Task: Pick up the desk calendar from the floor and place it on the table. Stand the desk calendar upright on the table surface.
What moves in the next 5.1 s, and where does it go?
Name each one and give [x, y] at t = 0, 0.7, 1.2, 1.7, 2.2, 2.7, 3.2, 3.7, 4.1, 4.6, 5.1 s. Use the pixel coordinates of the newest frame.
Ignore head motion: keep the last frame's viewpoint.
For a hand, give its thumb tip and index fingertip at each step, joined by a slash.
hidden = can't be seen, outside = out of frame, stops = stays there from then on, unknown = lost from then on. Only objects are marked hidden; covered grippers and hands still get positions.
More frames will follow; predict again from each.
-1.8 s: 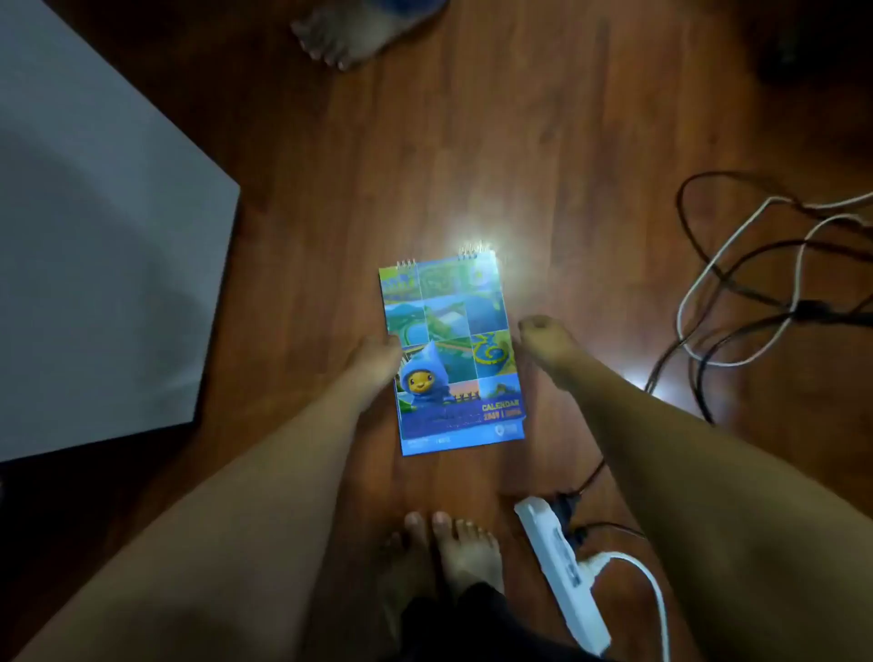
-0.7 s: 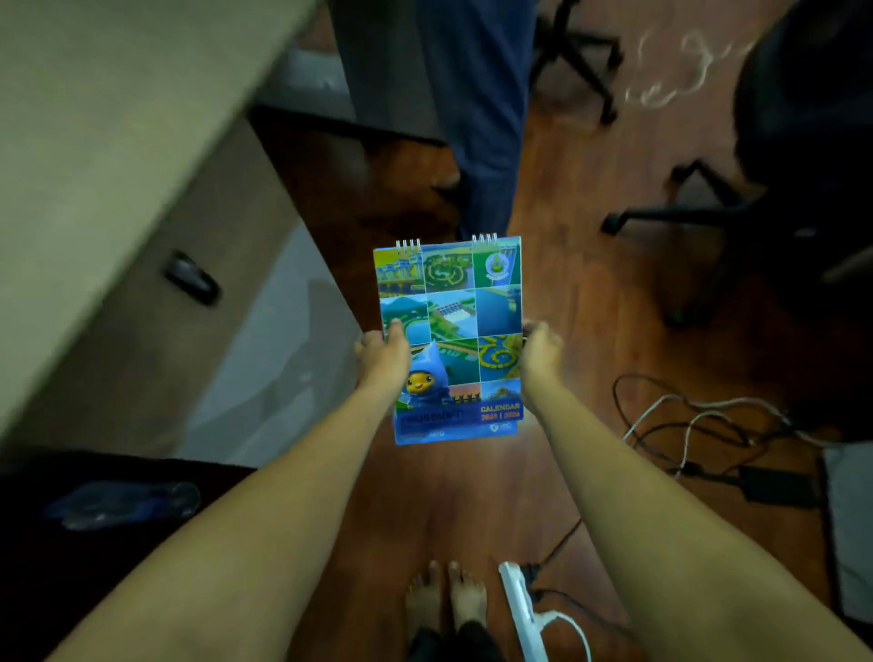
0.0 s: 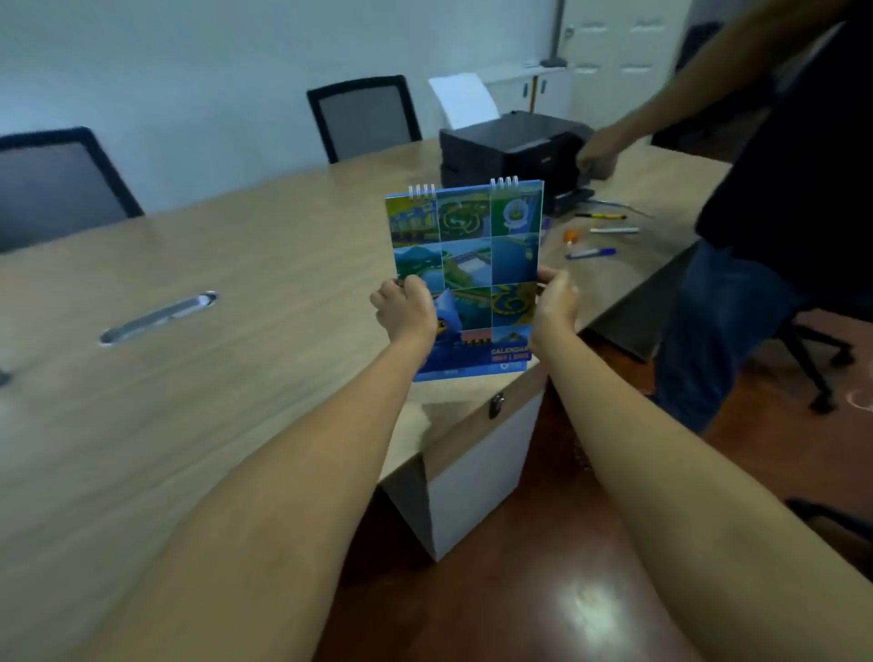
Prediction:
blue spiral-bound desk calendar: [468, 280] [85, 355] [84, 369] [106, 375] [99, 376] [107, 372] [110, 367] [122, 360] [136, 348] [134, 350] [139, 363]
left hand: [409, 283]/[405, 288] [19, 398]/[19, 408] outside/[24, 430] [31, 424]/[42, 409] [62, 430]/[37, 391] [57, 419]/[46, 383] [99, 422]/[55, 428] [97, 372]/[98, 402] [12, 383]/[99, 359] [1, 403]/[69, 388] [32, 406]/[68, 416]
right hand: [559, 282]/[533, 269] [164, 310]/[143, 309] [156, 315]/[130, 317] [119, 336]/[157, 323] [76, 462]/[112, 351] [137, 434]/[121, 342] [177, 310]/[179, 318] [176, 279]/[149, 316] [227, 302]/[195, 322] [234, 297]/[202, 316] [206, 333]/[216, 327]

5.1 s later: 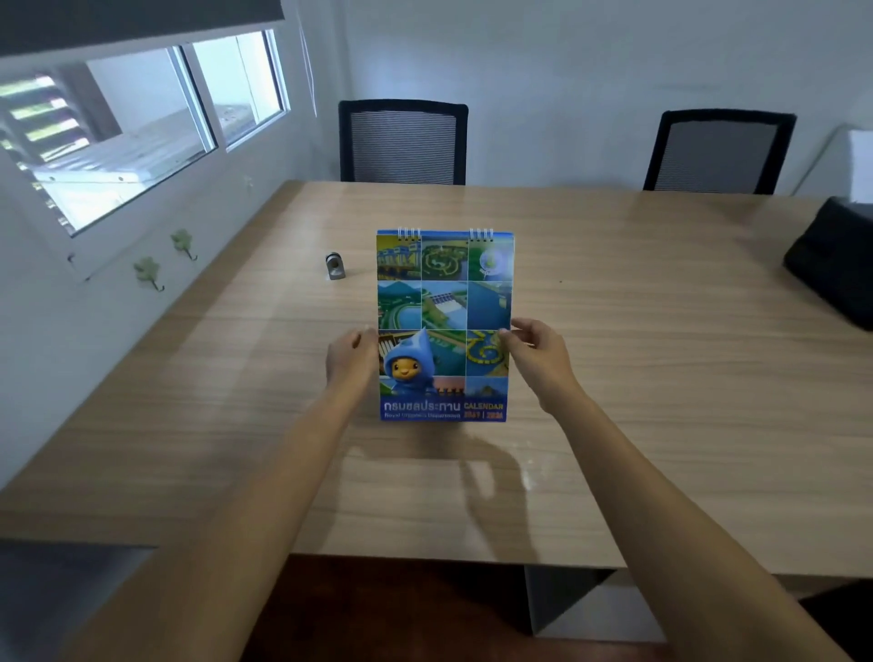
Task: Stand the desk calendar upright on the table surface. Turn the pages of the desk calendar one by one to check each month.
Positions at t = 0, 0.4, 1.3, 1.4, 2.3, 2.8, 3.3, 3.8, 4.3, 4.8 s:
left hand: [370, 323]/[384, 342] [376, 338]/[376, 339] [334, 230]/[382, 267] [335, 198]/[383, 229] [382, 242]/[375, 256] [352, 248]/[401, 295] [341, 153]/[373, 192] [392, 190]/[403, 227] [381, 207]/[377, 238] [378, 245]/[397, 258]
right hand: [502, 328]/[507, 324] [508, 326]/[521, 328] [573, 241]/[538, 263] [573, 213]/[522, 221] [520, 243]/[508, 265] [545, 266]/[487, 285] [597, 167]/[529, 196] [503, 191]/[488, 210] [525, 215]/[509, 241] [532, 250]/[497, 272]

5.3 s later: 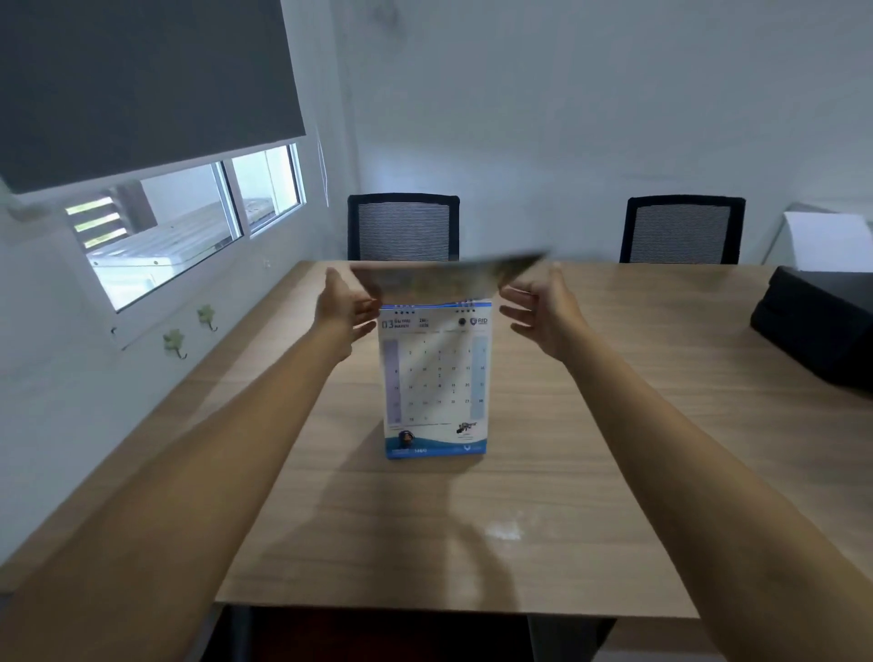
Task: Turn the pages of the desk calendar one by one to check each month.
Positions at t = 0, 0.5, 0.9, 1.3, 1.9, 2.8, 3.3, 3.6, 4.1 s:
left hand: [338, 274]/[377, 290] [404, 288]/[394, 290] [388, 290]/[374, 304] [374, 316]/[403, 324] [342, 254]/[374, 300] [388, 282]/[392, 321] [362, 316]/[394, 331] [357, 306]/[376, 339] [353, 274]/[378, 313]
right hand: [548, 267]/[504, 286] [470, 291]/[474, 286] [481, 293]/[479, 308] [506, 310]/[467, 331] [550, 265]/[502, 296] [480, 288]/[469, 307] [511, 309]/[482, 331] [518, 303]/[495, 334] [520, 270]/[493, 308]

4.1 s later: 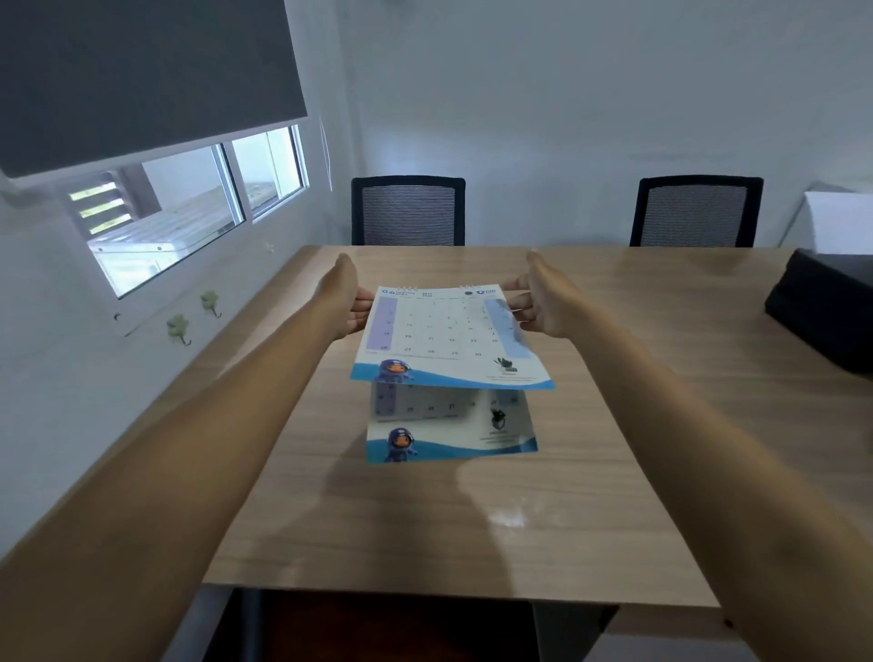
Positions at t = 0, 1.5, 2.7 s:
left hand: [353, 258]/[380, 299] [368, 304]/[394, 318] [417, 272]/[395, 297]
right hand: [526, 254]/[497, 293] [505, 303]/[475, 320] [462, 297]/[476, 274]

